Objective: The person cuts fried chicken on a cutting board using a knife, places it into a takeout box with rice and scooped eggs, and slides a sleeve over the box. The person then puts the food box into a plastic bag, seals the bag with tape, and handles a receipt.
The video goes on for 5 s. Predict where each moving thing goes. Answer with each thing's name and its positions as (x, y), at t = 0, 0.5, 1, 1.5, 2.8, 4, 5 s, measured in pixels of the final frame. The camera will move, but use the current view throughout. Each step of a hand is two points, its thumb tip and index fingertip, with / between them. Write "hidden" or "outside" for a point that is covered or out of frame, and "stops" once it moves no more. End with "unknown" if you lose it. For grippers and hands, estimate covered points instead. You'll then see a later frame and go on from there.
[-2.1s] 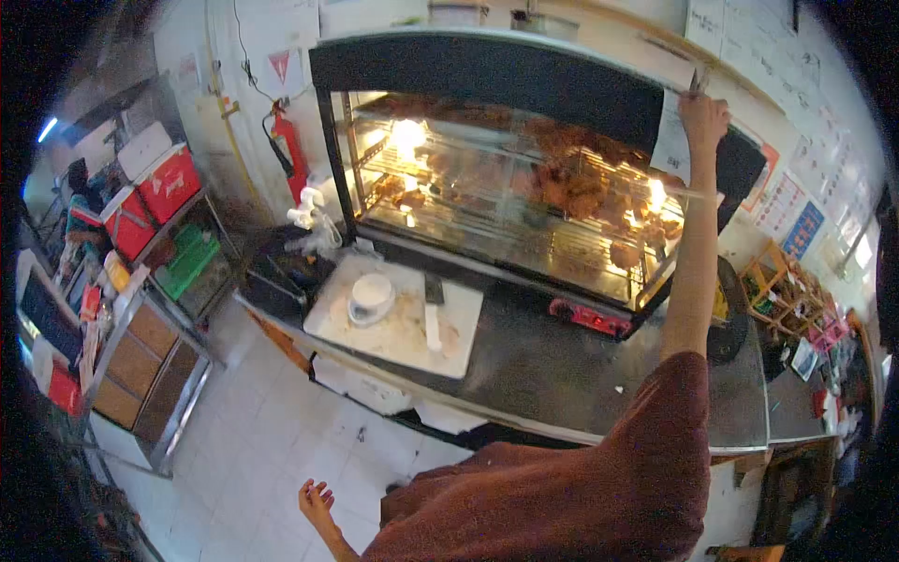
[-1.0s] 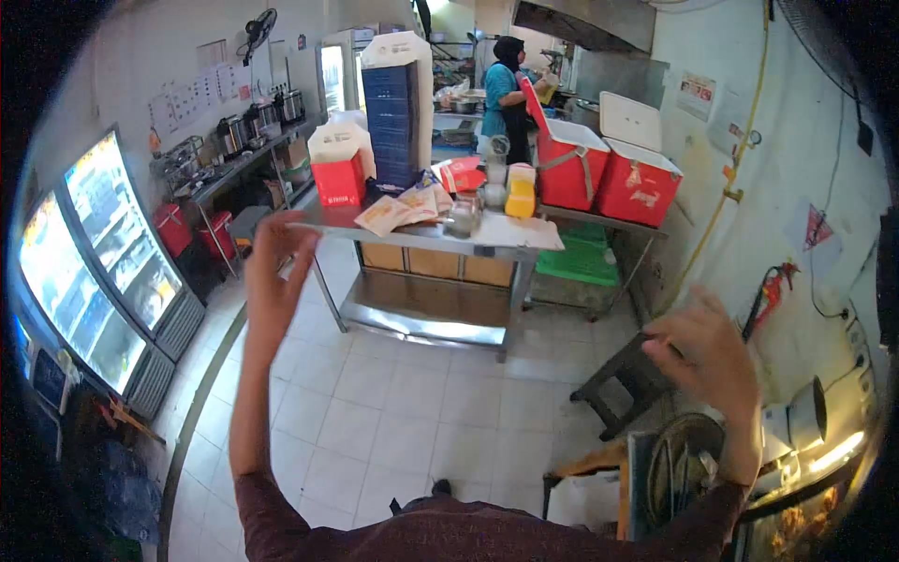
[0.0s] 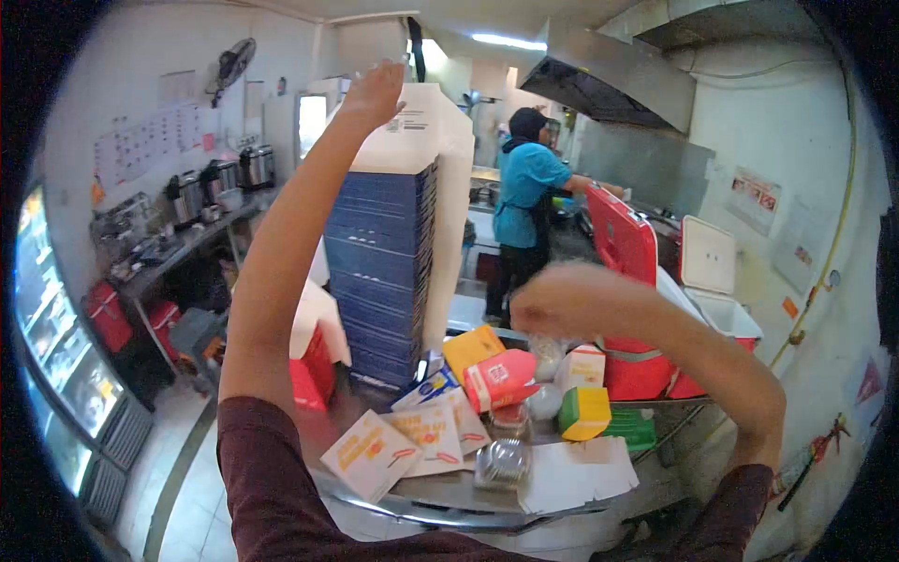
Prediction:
blue and white takeout box: (398, 140) (384, 144) (397, 130) hidden (645, 326) (710, 349) outside
white wrapped rice ball: hidden hidden hidden hidden (705, 348) (693, 206) outside
red cooler with gray strap: (635, 330) (635, 330) (635, 330) (635, 330) (635, 330) (662, 298) hidden
left hand: (402, 103)/(400, 65) (396, 99)/(391, 88) (384, 64)/(378, 57) unknown
right hand: (528, 329)/(534, 323) (462, 142)/(455, 129) (472, 149)/(469, 129) unknown

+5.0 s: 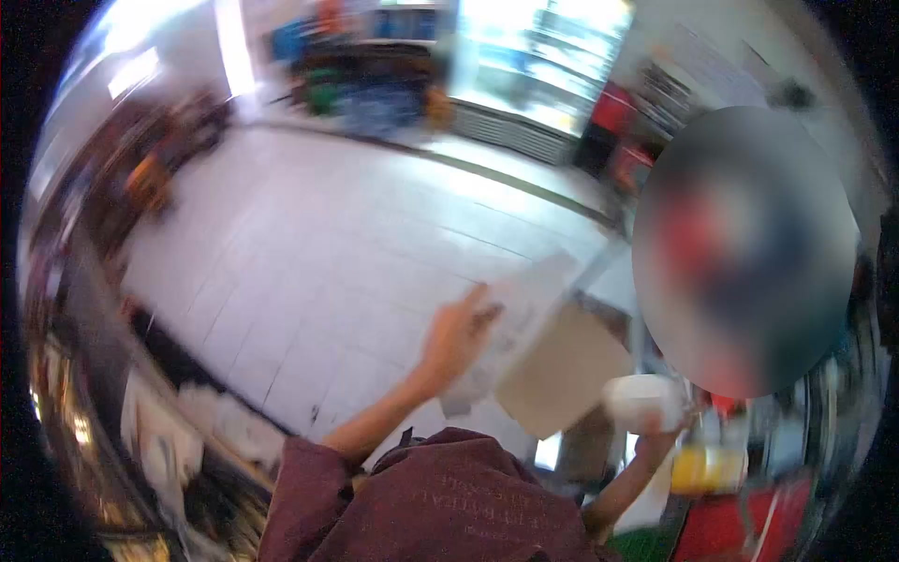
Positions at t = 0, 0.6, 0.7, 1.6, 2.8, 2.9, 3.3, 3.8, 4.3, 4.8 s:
blue and white takeout box: (548, 358) (248, 292) (257, 293) (97, 369) stops
white wrapped rice ball: (642, 402) hidden hidden hidden (106, 370) stops
sliding glass warmer door: hidden hidden hidden (69, 429) (69, 429) (69, 429) (69, 429) (68, 435) (93, 495) (93, 495)
left hand: (491, 314)/(483, 292) (204, 282)/(220, 287) (173, 305)/(198, 303) (108, 391)/(114, 404) (98, 427)/(95, 433) (89, 397)/(83, 402) (78, 334)/(71, 333) (65, 381)/(51, 379) (68, 368)/(71, 384) (99, 386)/(104, 396)
right hand: (641, 418)/(668, 412) (264, 298)/(276, 302) (245, 291)/(257, 298) (97, 375)/(105, 381) (93, 414)/(100, 422) (84, 408)/(93, 421) (54, 340)/(60, 371) (46, 310)/(45, 323) unknown

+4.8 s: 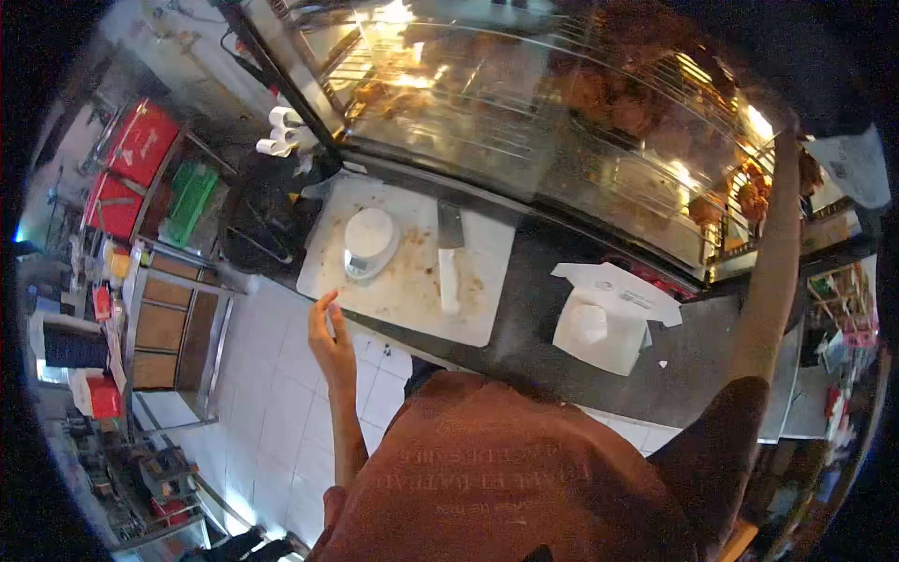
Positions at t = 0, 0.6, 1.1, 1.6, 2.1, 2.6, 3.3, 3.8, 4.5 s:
white kitchen scale: (369, 242) (368, 235) (274, 189) (266, 199) stops
white-handled knife: (449, 250) (449, 250) (449, 250) (449, 250) (449, 250) (449, 250) (451, 247) (394, 295) (403, 286)
large fried chicken piece: hidden (599, 261) (398, 260) (400, 271) stops
left hand: (334, 305)/(334, 294) (376, 256)/(351, 214) (285, 193)/(250, 162) (264, 218)/(260, 215) (307, 272)/(297, 268) (308, 277)/(297, 270) (309, 259)/(312, 251) (302, 275)/(306, 266) (291, 247)/(299, 237)
right hand: (749, 103)/(758, 100) (612, 276)/(610, 266) (415, 275)/(423, 255) (492, 300)/(500, 291) (493, 288)/(505, 284) (498, 311)/(511, 317) (437, 284)/(455, 270) (414, 338)/(420, 322) (411, 308)/(417, 301)

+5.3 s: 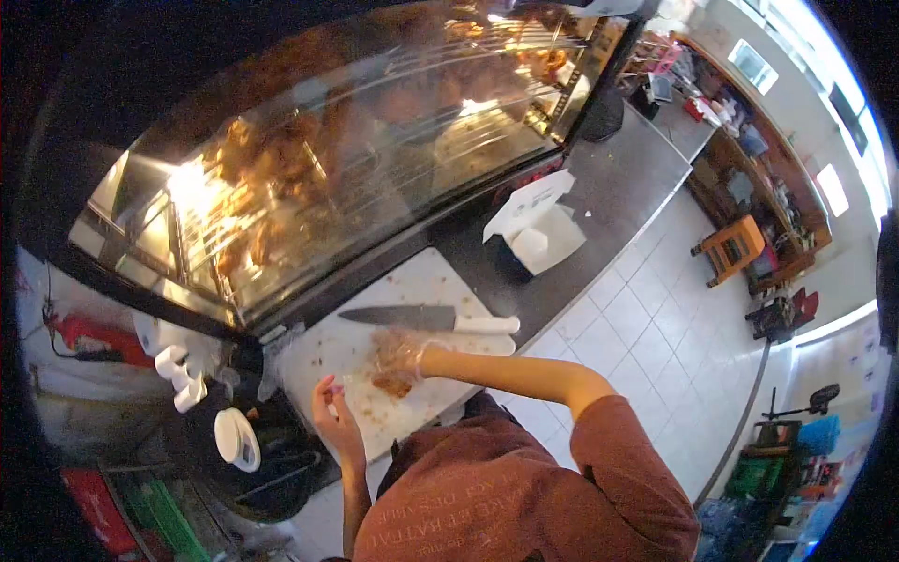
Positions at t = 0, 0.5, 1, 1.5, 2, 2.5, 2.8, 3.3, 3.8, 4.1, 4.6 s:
large fried chicken piece: (393, 368) (517, 192) hidden hidden hidden hidden hidden hidden hidden hidden hidden
fried chicken portion: hidden hidden hidden hidden (595, 35) (544, 178) (429, 340) (393, 367) (391, 375) stops
left hand: (336, 391)/(332, 377) (383, 366)/(374, 353) (487, 328)/(478, 316) (493, 325)/(486, 315) (481, 337)/(475, 327) (465, 352)/(459, 341) (412, 409)/(405, 399) (326, 464)/(320, 453) (331, 458)/(327, 447) (330, 455)/(326, 443) (470, 376)/(450, 367)
right hand: (394, 383)/(379, 368) (534, 196)/(535, 178) (502, 14)/(506, 1) (532, 21)/(541, 12) (590, 44)/(597, 34) (556, 164)/(550, 180) (435, 308)/(420, 324) (406, 357)/(407, 348) (447, 348)/(440, 333) (413, 371)/(403, 348) (475, 295)/(455, 285)

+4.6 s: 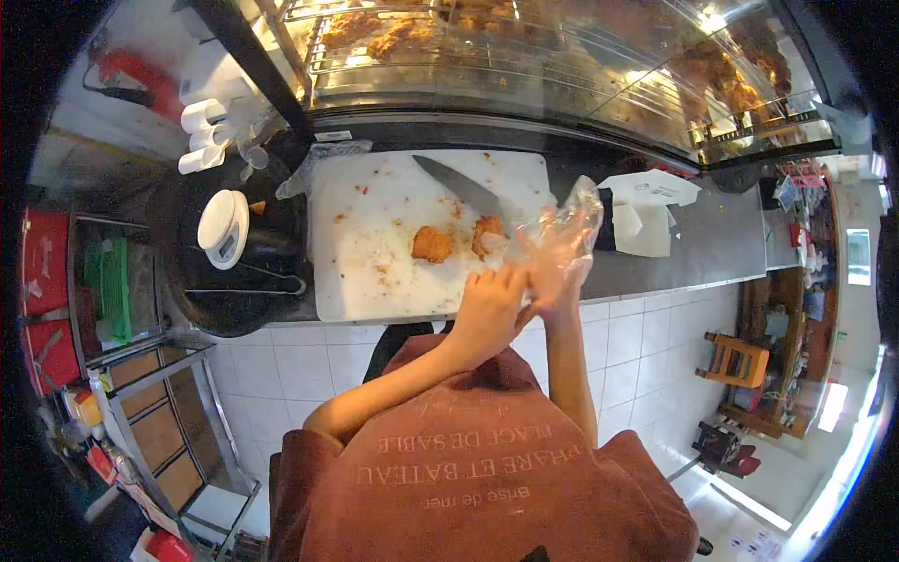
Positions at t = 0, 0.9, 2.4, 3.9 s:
white-handled knife: (475, 195) (535, 228) (489, 245) (432, 261)
left hand: (535, 305)/(523, 283) (488, 209)/(484, 203) (515, 169)/(509, 163) (413, 193)/(409, 182)
right hand: (595, 233)/(569, 208) (557, 269)/(560, 259) (513, 294)/(514, 283) (463, 293)/(468, 287)

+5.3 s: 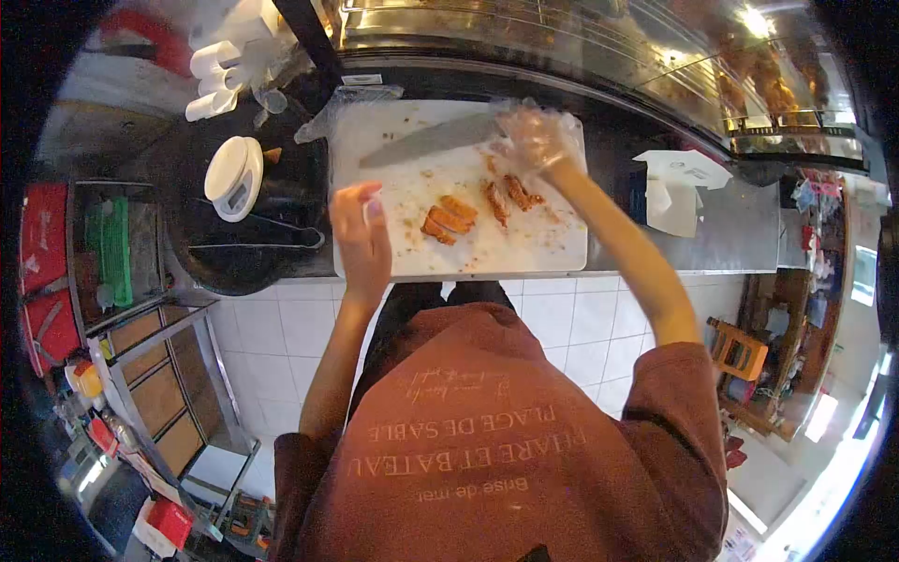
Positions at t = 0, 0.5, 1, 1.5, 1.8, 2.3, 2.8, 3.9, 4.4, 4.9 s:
white paper receipt: hidden hidden hidden hidden hidden hidden hidden hidden (797, 225) (771, 273)
blue and white takeout box: (671, 194) (671, 194) (671, 194) (671, 194) (671, 194) (671, 194) (671, 194) (736, 205) (766, 215) (766, 215)
white-handled knife: (457, 133) (482, 131) stops
fried chicken portion: (449, 219) (445, 222) (480, 205) (640, 205) (706, 211) (711, 223) (711, 223) (748, 222) (771, 218) (771, 218)
sliding glass warmer door: hidden hidden hidden outside outside (758, 81) (758, 79) hidden hidden hidden
left hand: (375, 202)/(375, 189) (315, 251)/(324, 239) (425, 194)/(424, 181) (736, 137)/(753, 117) (751, 107)/(767, 89) (803, 209)/(802, 187) (719, 229)/(706, 205) unknown
right hand: (499, 151)/(500, 121) (466, 216)/(466, 192) (483, 222)/(484, 199) (681, 207)/(695, 194) (716, 237)/(722, 215) (725, 240)/(730, 225) (704, 186)/(712, 171) (747, 221)/(746, 218) (755, 98)/(750, 94) (761, 105)/(760, 104)

